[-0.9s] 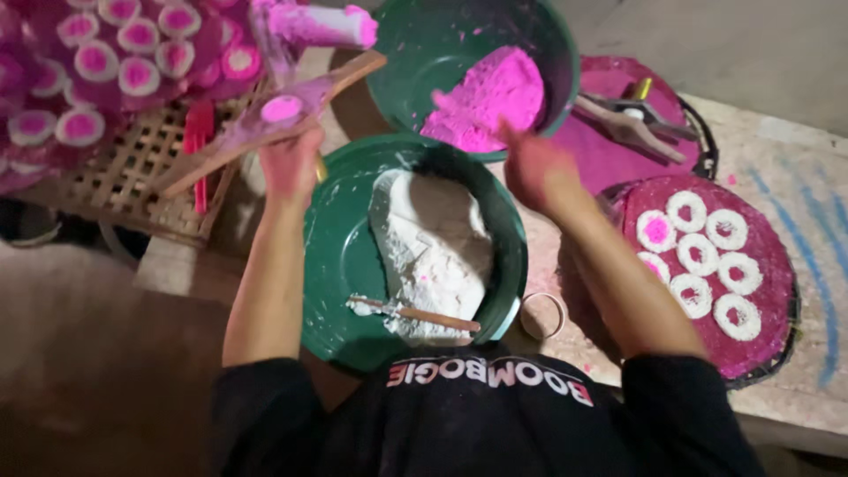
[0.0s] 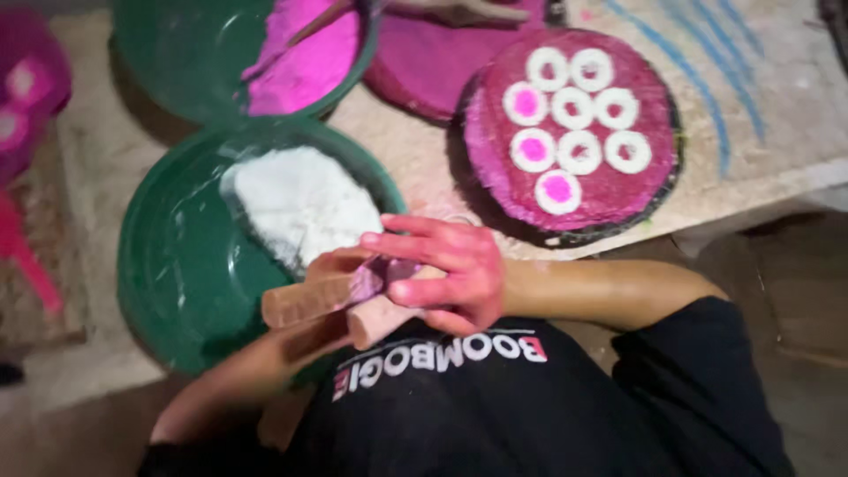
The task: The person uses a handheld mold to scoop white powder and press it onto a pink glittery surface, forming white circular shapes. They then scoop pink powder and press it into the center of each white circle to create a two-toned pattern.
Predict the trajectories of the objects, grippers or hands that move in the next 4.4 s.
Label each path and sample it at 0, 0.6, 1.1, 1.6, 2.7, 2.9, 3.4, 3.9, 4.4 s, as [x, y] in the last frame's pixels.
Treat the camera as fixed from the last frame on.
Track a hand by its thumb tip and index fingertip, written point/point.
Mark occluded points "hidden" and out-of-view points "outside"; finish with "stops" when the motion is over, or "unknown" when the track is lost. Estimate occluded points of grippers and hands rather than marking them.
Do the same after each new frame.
wooden dough press with brass nozzle: [364, 291] [683, 117] [814, 61] [691, 89] [755, 78] [791, 67] [841, 83] [682, 139] [680, 103]
round tray with pink mat and white dough rings: [570, 133] [619, 131] [607, 120] [586, 134] [636, 107] [622, 110] [641, 133] stops
left hand: [412, 294]/[399, 241] [514, 199]/[492, 152] [526, 188]/[502, 161] [484, 117]/[465, 107] [550, 160]/[506, 159] [578, 192]/[571, 181] [601, 217]/[596, 200] [638, 120]/[596, 95] [604, 77]/[614, 54]
right hand: [417, 303]/[390, 283] [679, 211]/[677, 153] [789, 135]/[764, 98] [757, 115]/[702, 128] [841, 91]/[739, 117] outside/[740, 110] outside/[784, 121] [783, 123]/[707, 165] [734, 88]/[706, 144]

